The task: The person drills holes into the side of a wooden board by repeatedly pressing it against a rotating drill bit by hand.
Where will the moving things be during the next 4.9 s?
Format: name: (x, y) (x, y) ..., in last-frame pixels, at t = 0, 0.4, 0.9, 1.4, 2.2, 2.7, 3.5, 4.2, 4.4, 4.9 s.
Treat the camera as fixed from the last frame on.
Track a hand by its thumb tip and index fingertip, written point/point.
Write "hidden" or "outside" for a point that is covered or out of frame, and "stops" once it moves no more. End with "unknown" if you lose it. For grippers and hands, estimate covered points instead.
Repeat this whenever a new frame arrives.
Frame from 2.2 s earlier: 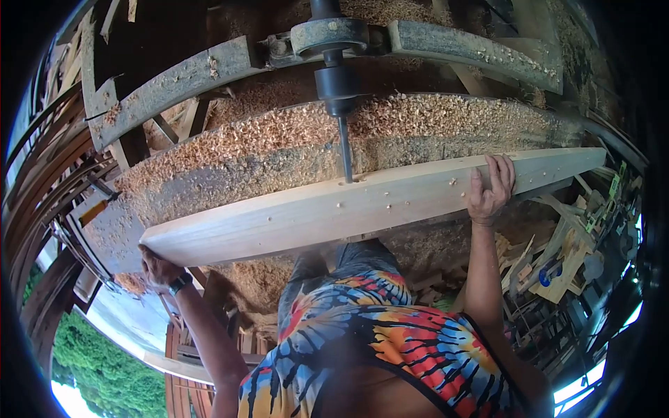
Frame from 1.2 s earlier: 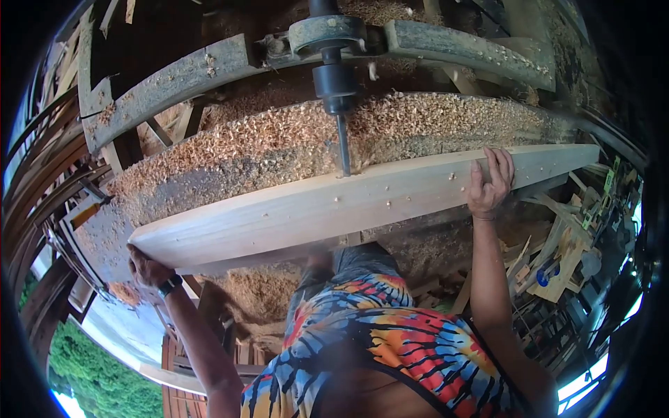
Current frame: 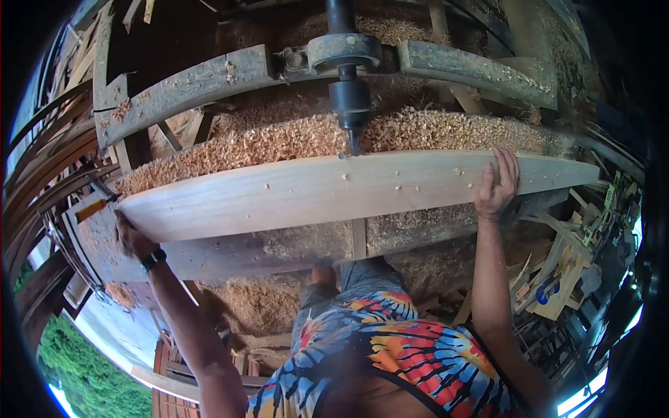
long pale wooden board: (371, 186) (380, 216) (382, 214) (379, 181) (383, 182) (381, 198) (379, 215) (384, 223) (381, 218) (377, 186)
left hand: (127, 213)/(119, 208) (140, 249)/(135, 239) (140, 249)/(133, 242) (126, 216)/(113, 209) (129, 215)/(119, 210) (129, 234)/(121, 228) (133, 256)/(133, 244) (141, 262)/(140, 256) (131, 259)/(134, 249) (124, 223)/(113, 215)
right hand: (486, 163)/(495, 149) (480, 186)/(492, 174) (481, 182)/(492, 170) (485, 161)/(495, 151) (487, 157)/(497, 147) (481, 170)/(494, 158) (478, 183)/(491, 170) (478, 188)/(491, 175) (477, 183)/(490, 170) (481, 159)/(493, 150)

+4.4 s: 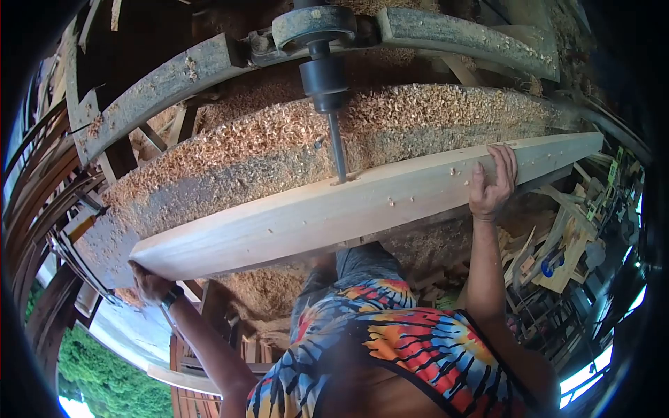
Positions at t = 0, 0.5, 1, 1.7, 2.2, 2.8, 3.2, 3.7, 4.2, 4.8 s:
long pale wooden board: (372, 204) (366, 169) (373, 210) (366, 183) (373, 200) (367, 171) (372, 197) (374, 194) (371, 180) (367, 196)
left hand: (130, 267)/(132, 256) (119, 231)/(107, 225) (137, 274)/(139, 263) (119, 242)/(114, 234) (132, 261)/(129, 251) (121, 233)/(107, 230) (130, 253)/(125, 249) (130, 253)/(122, 250) (120, 243)/(114, 236) (125, 261)/(123, 247)
right hand: (476, 162)/(491, 147) (480, 135)/(493, 125) (474, 168)/(488, 154) (477, 145)/(489, 133) (477, 163)/(489, 150) (480, 138)/(490, 126) (481, 154)/(490, 142) (477, 153)/(490, 141) (477, 144)/(490, 133) (474, 154)/(487, 141)

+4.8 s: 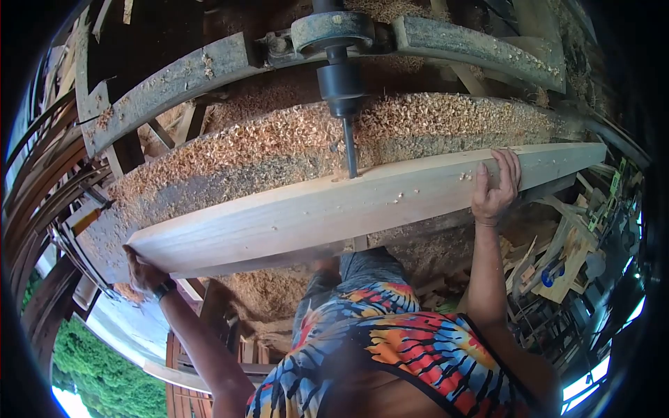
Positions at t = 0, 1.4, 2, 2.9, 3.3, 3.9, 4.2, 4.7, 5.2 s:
long pale wooden board: (376, 201) (377, 177) (378, 213) (375, 195) (376, 179) (371, 177) (368, 175) (363, 179) (387, 175)
left hand: (127, 256)/(126, 242) (116, 227)/(110, 221) (135, 261)/(128, 253) (120, 246)/(119, 237) (113, 226)/(117, 218) (108, 211)/(118, 203) (111, 208)/(119, 200) (113, 208)/(120, 206) (126, 211)/(130, 206)
right hand: (481, 163)/(495, 151) (481, 146)/(496, 135) (476, 173)/(491, 159) (476, 158)/(492, 146) (478, 150)/(493, 138) (515, 123)/(521, 147) (506, 125)/(522, 157) (511, 127)/(531, 159) (516, 126)/(536, 156)

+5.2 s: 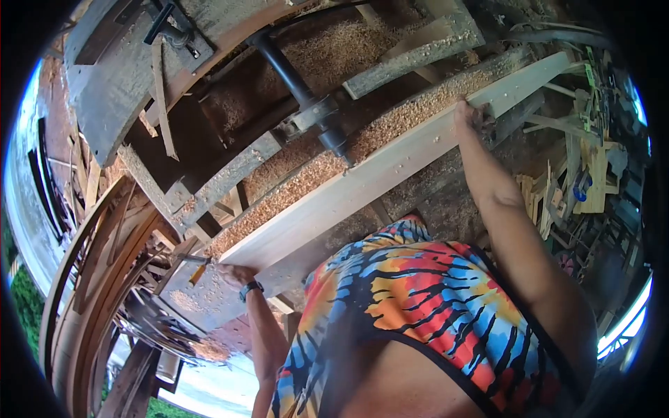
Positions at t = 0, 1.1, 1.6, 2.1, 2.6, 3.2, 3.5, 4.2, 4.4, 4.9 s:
long pale wooden board: (382, 173) (385, 172) (385, 170) (388, 167) (391, 166) (384, 170) (426, 195) (439, 196) (440, 182) (474, 170)
left hand: (217, 264)/(216, 261) (220, 265)/(226, 277) (218, 269)/(226, 278) (217, 264)/(227, 272) (221, 261)/(231, 272) (221, 268)/(224, 273) (251, 286)/(252, 284) (279, 307)/(279, 304) (288, 286)/(276, 288) (336, 238)/(317, 241)
right hand: (458, 93)/(487, 104) (478, 86)/(506, 108) (478, 83)/(501, 105) (477, 81)/(504, 106) (480, 79)/(501, 100) (469, 84)/(493, 94) (500, 139)/(503, 123) (486, 120)/(496, 117) (494, 115)/(502, 115) (484, 145)/(488, 127)

